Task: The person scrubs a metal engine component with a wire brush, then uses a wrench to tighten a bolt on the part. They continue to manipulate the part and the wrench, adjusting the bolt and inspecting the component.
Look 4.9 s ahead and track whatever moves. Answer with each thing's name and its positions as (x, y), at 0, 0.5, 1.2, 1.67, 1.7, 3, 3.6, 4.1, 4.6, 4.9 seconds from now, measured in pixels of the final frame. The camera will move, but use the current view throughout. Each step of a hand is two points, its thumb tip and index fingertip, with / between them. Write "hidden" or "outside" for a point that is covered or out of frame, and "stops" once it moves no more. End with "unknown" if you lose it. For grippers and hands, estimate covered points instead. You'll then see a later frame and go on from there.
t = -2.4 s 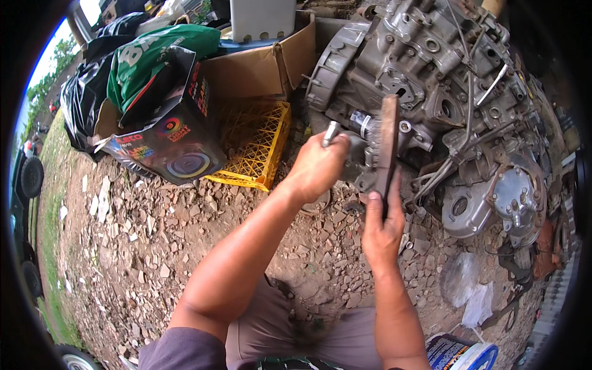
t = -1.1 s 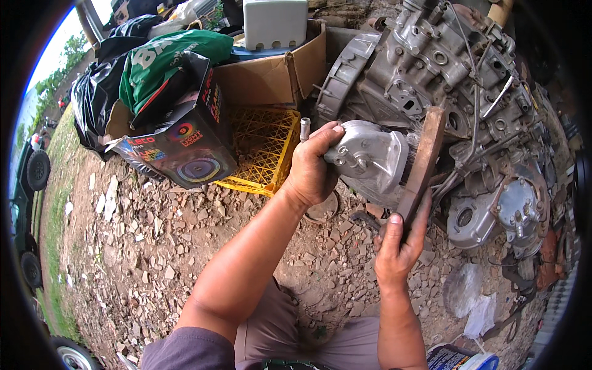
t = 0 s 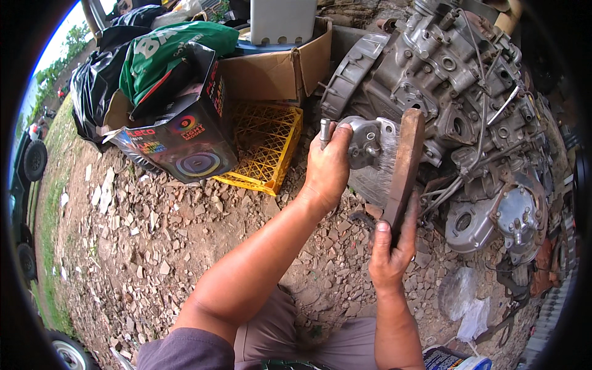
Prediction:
silver metal engine housing with pipe fittings: (364, 142) (367, 144) (367, 133) (372, 138) (373, 137) (376, 135) (382, 147) (374, 146) (310, 118) (317, 121)
wooden-handled wire brush: (404, 171) (407, 171) (409, 170) (412, 172) (413, 171) (408, 176) (422, 172) (409, 172) (388, 197) (364, 237)
left hand: (346, 122)/(362, 124) (356, 126)/(368, 126) (370, 139)/(358, 112) (376, 150)/(362, 127) (376, 150)/(362, 126) (378, 147)/(364, 130) (356, 132)/(389, 129) (360, 127)/(375, 136) (287, 96)/(310, 104) (293, 98)/(317, 102)
right hand: (384, 223)/(407, 196) (387, 220)/(415, 191) (388, 220)/(409, 194) (388, 222)/(410, 196) (388, 222)/(410, 196) (391, 221)/(412, 194) (400, 219)/(421, 193) (385, 220)/(414, 189) (370, 222)/(388, 195) (365, 251)/(368, 241)

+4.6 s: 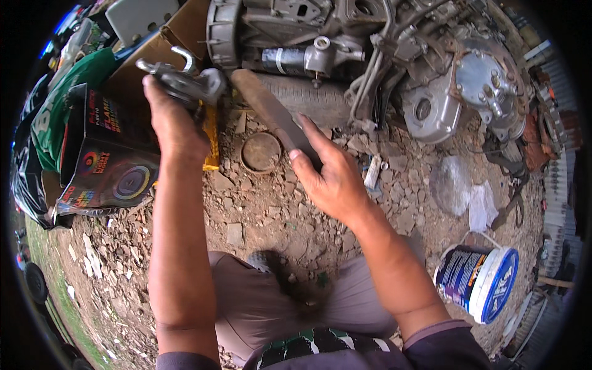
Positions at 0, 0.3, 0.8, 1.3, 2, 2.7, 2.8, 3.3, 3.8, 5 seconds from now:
silver metal engine housing with pipe fittings: (183, 81) (188, 80) hidden hidden hidden (323, 148) (350, 164) (367, 166) (354, 161) (353, 165)
wooden-handled wire brush: (276, 116) (307, 169) (297, 182) stops
small metal bolt: hidden hidden hidden hidden hidden (379, 121) (378, 126) (383, 128) (389, 120) (356, 122)
left hand: (146, 79)/(180, 69) (150, 77)/(180, 64) (163, 62)/(214, 47) (167, 59)/(215, 39) (185, 55)/(232, 40) (319, 102)/(333, 116) (351, 118)/(357, 124) (373, 136)/(365, 134) (356, 126)/(351, 128) (356, 125)/(353, 131)
right hand: (294, 152)/(303, 113) (323, 181)/(323, 169) (342, 183)/(347, 180) (347, 186)/(352, 185) (351, 203)/(352, 200) (386, 115)/(376, 115) (387, 123)/(378, 121) (394, 131)/(385, 128) (390, 128)/(384, 105) (368, 136)/(365, 120)

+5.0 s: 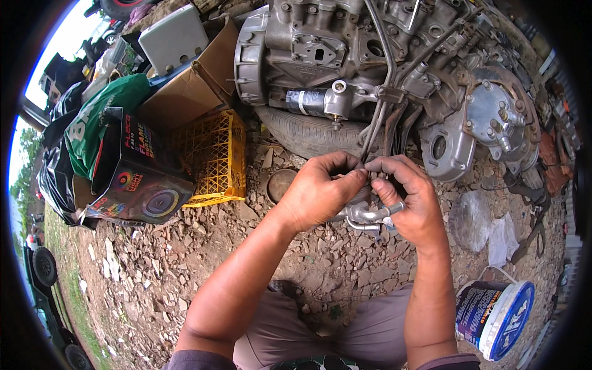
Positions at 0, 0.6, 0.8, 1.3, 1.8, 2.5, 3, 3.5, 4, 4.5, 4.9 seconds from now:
silver metal engine housing with pipe fittings: (361, 209) (359, 207) (342, 179) (323, 156) (341, 169) (345, 174) (345, 167) (348, 165) stops
small metal bolt: (364, 169) (369, 166) (386, 156) (370, 164) (354, 171) stops
left hand: (364, 172)/(363, 176) (367, 169)/(365, 174) (331, 131)/(351, 147) (294, 116)/(325, 120) (324, 130)/(342, 137) (332, 131)/(342, 144) (329, 127)/(337, 147) (334, 131)/(334, 143) (334, 131)/(332, 141) stops
right hand: (373, 183)/(372, 167) (374, 178)/(373, 160) (386, 163)/(383, 150) (370, 172)/(372, 153) (358, 180)/(362, 159) (357, 180)/(367, 167) (354, 181)/(362, 163) (355, 176)/(361, 158) stops

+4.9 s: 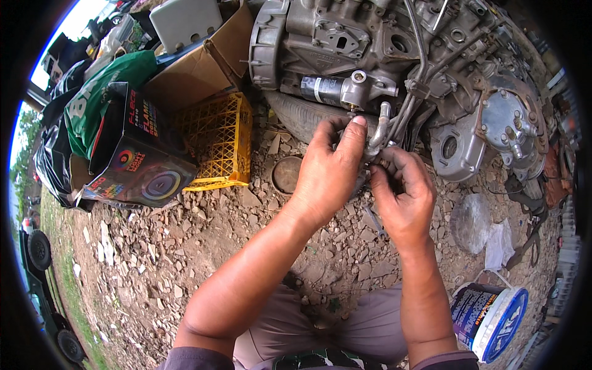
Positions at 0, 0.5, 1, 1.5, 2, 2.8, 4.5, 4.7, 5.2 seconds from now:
small metal bolt: (375, 162) (376, 161) (378, 160) (374, 163) (374, 162) (380, 158) (377, 161) (386, 158) (384, 156)
left hand: (360, 120)/(349, 129) (358, 120)/(348, 129) (361, 121)/(347, 127) (360, 121)/(347, 127) (362, 121)/(347, 124) (363, 121)/(349, 126) (358, 115)/(351, 127) (345, 111)/(353, 129) (346, 109)/(359, 126)

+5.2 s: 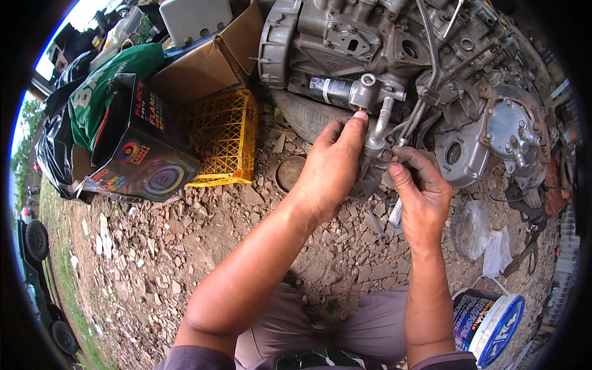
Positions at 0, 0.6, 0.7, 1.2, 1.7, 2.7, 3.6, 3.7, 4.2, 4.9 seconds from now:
silver metal engine housing with pipe fittings: (373, 157) (373, 159) (373, 159) (382, 154) (379, 154) (341, 165) (378, 197) (358, 196) (353, 216) (344, 244)
small metal bolt: (392, 159) (388, 161) (388, 161) (392, 157) (393, 159) (392, 154) (396, 160) (406, 156) (434, 160) (467, 162)
left hand: (358, 111)/(369, 129) (357, 114)/(370, 128) (358, 114)/(369, 128) (369, 120)/(363, 131) (364, 115)/(357, 126) (341, 133)/(341, 133) (386, 174)/(380, 159) (367, 176)/(362, 172) (321, 220)/(315, 214) (463, 155)/(461, 167)
right hand: (390, 168)/(394, 151) (387, 169)/(394, 153) (388, 169)/(394, 154) (390, 160)/(397, 151) (392, 165)/(398, 153) (405, 158)/(394, 147) (401, 163)/(395, 150) (408, 161)/(404, 146) (439, 164)/(431, 149) (475, 170)/(470, 157)

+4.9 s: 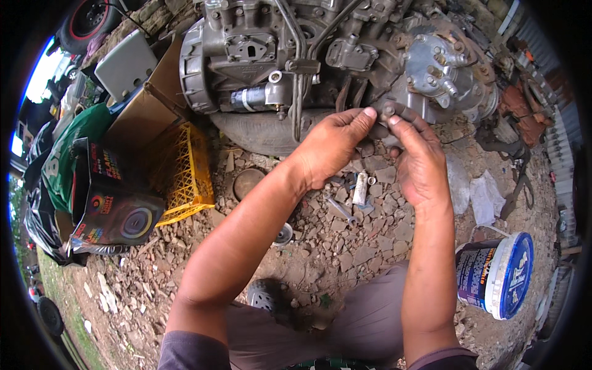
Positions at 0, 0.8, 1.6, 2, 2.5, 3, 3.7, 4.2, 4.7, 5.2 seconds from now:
small metal bolt: (385, 114) (400, 115) (397, 108) (393, 107) (394, 112) (394, 110) (392, 106) (393, 106) (394, 109) hidden
left hand: (374, 108)/(384, 122) (397, 108)/(389, 112) (390, 98)/(377, 112) (388, 94)/(375, 103) (388, 98)/(377, 115) (394, 106)/(372, 115) (386, 100)/(377, 102) (385, 108)/(381, 102) (384, 113)/(382, 97) (332, 157)/(323, 134)
right hand: (395, 118)/(389, 108) (401, 122)/(401, 107) (401, 115)/(398, 99) (396, 115)/(392, 101) (395, 118)/(397, 104) (395, 116)/(390, 109) (396, 112)/(391, 106) (399, 112)/(395, 101) (401, 109)/(398, 98) (393, 131)/(384, 133)

